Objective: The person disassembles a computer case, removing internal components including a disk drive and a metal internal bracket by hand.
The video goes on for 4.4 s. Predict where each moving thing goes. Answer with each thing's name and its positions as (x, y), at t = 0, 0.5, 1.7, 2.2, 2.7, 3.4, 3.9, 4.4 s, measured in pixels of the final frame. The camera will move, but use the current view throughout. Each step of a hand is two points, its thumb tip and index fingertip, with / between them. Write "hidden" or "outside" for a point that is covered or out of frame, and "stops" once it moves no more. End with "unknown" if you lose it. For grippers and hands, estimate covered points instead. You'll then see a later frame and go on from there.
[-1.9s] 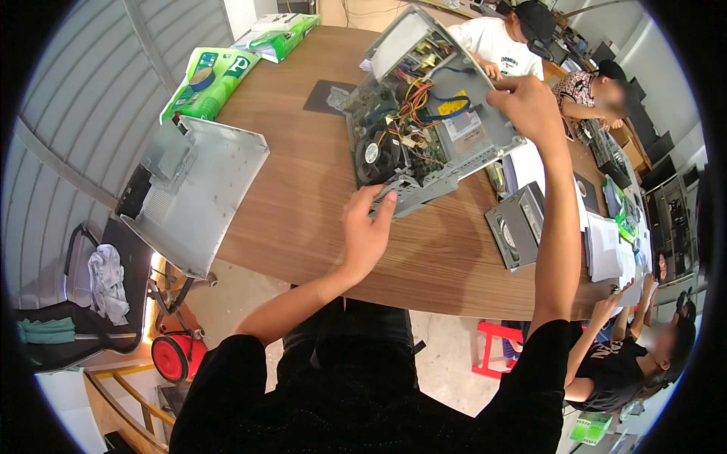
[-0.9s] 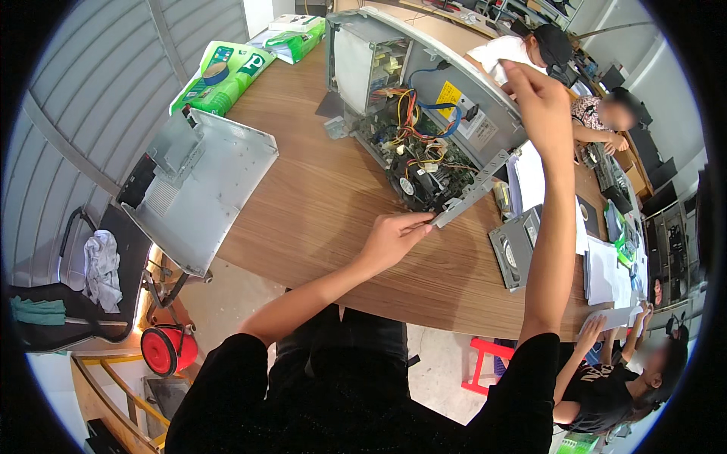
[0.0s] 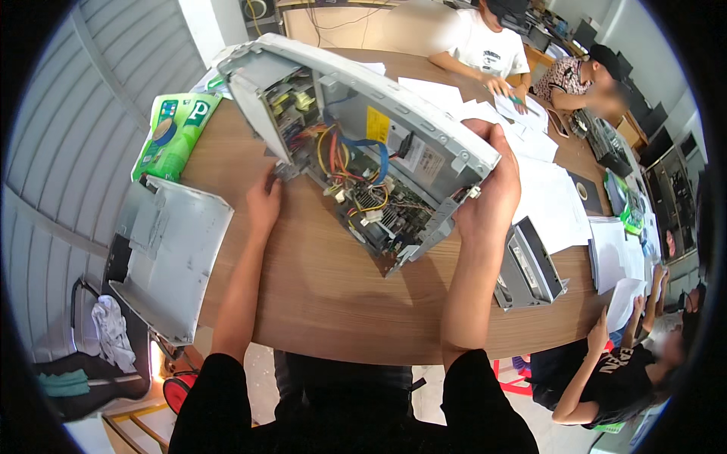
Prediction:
right hand: (501, 130)/(466, 124) (531, 138)/(512, 128) unknown

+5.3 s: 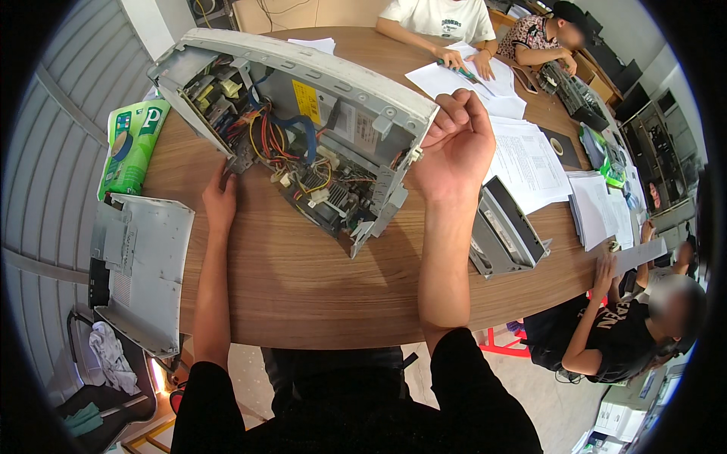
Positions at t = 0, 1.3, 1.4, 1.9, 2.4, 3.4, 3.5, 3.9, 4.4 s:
disk drive in metal bracket: (505, 230) (505, 230) (505, 230) (505, 230) (505, 230) (495, 266) (470, 277) (322, 264) (262, 136)

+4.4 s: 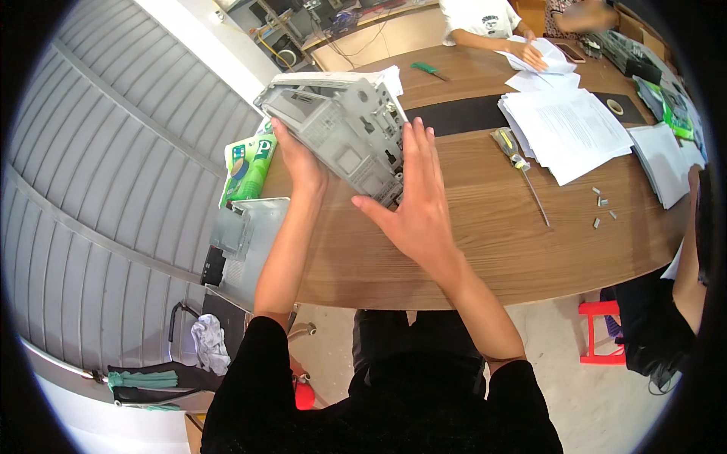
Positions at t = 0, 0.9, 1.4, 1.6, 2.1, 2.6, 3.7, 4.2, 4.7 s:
left hand: (276, 124)/(295, 106) (271, 128)/(286, 110) (271, 130)/(288, 113) (267, 129)/(285, 111) (264, 132)/(281, 115) (273, 136)/(273, 119) (297, 140)/(280, 126) (304, 137)/(291, 124) (301, 135)/(291, 123)
right hand: (361, 200)/(411, 125) (369, 190)/(411, 124) (367, 192)/(408, 123) (368, 193)/(409, 124) (363, 196)/(402, 124) (359, 197)/(401, 125) (373, 198)/(417, 139) stops

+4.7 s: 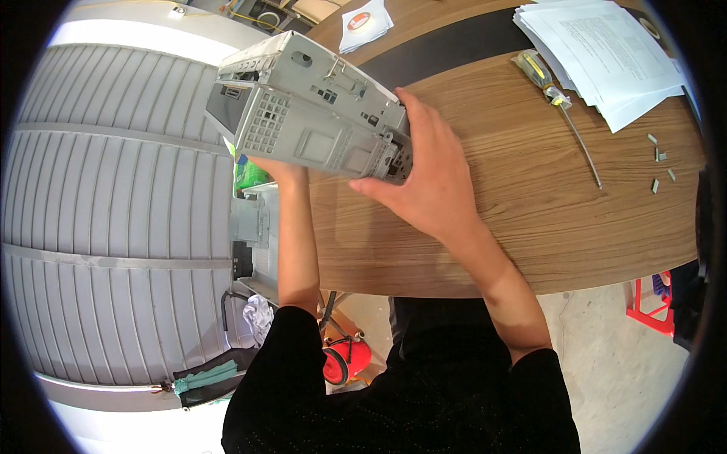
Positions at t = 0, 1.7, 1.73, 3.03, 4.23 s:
open gray computer case: (259, 52) (259, 52) (259, 52) (259, 52) (305, 104)
disk drive in metal bracket: (309, 116) (298, 113) (298, 114) (289, 230) (290, 189)
left hand: (271, 118)/(259, 106) (240, 128)/(242, 109) (238, 128)/(243, 108) (288, 203)/(321, 175) (240, 177)/(253, 145)
right hand: (360, 182)/(404, 92) (330, 178)/(335, 82) (330, 178)/(332, 84) (310, 281)/(290, 206) (340, 32)/(328, 41)

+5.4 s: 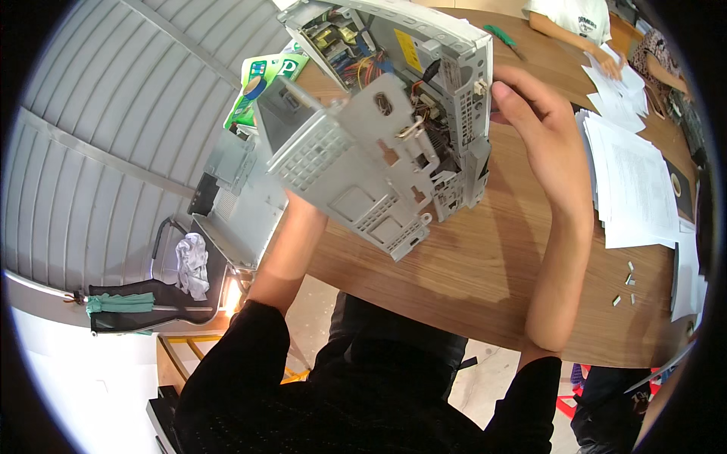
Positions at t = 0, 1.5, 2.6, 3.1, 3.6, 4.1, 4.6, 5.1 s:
disk drive in metal bracket: (346, 165) (358, 115) (354, 112) (351, 116) (336, 135) (339, 129) (343, 110) (345, 108)
left hand: (277, 122)/(319, 101) (267, 82)/(301, 63) (262, 76)/(293, 58) (254, 87)/(278, 68) (223, 133)/(248, 99) (233, 124)/(256, 99) (234, 103)/(258, 78) (272, 76)/(301, 58)
right hand: (496, 87)/(478, 74) (459, 132)/(468, 64) (472, 122)/(467, 66) (470, 120)/(467, 66) (468, 118)/(466, 64) (468, 118)/(465, 62) (465, 119)/(461, 61) (463, 121)/(456, 63)

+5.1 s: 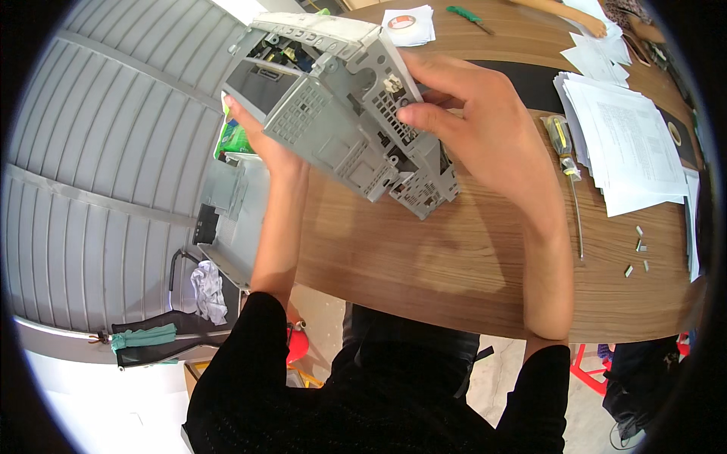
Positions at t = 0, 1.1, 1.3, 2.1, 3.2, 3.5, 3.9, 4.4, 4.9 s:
open gray computer case: (363, 85) (354, 90) (351, 92) (357, 98) (347, 120) (362, 124) (367, 124) (367, 124) (353, 105)
disk drive in metal bracket: (312, 123) (300, 140) (301, 132) (309, 116) (362, 107) (376, 107) (362, 114) (372, 111) (371, 100)
left hand: (235, 107)/(262, 83) (219, 125)/(244, 92) (218, 112)/(246, 76) (222, 91)/(258, 59) (255, 94)/(289, 79) (277, 74)/(300, 65) (254, 83)/(288, 72) (270, 80)/(302, 64) (293, 84)/(304, 63)
right hand: (407, 116)/(388, 57) (402, 123)/(378, 65) (401, 123)/(374, 65) (397, 122)/(375, 62) (378, 140)/(451, 18) (409, 100)/(427, 56) (410, 93)/(436, 58) (420, 88)/(445, 54) (441, 78)/(457, 43)

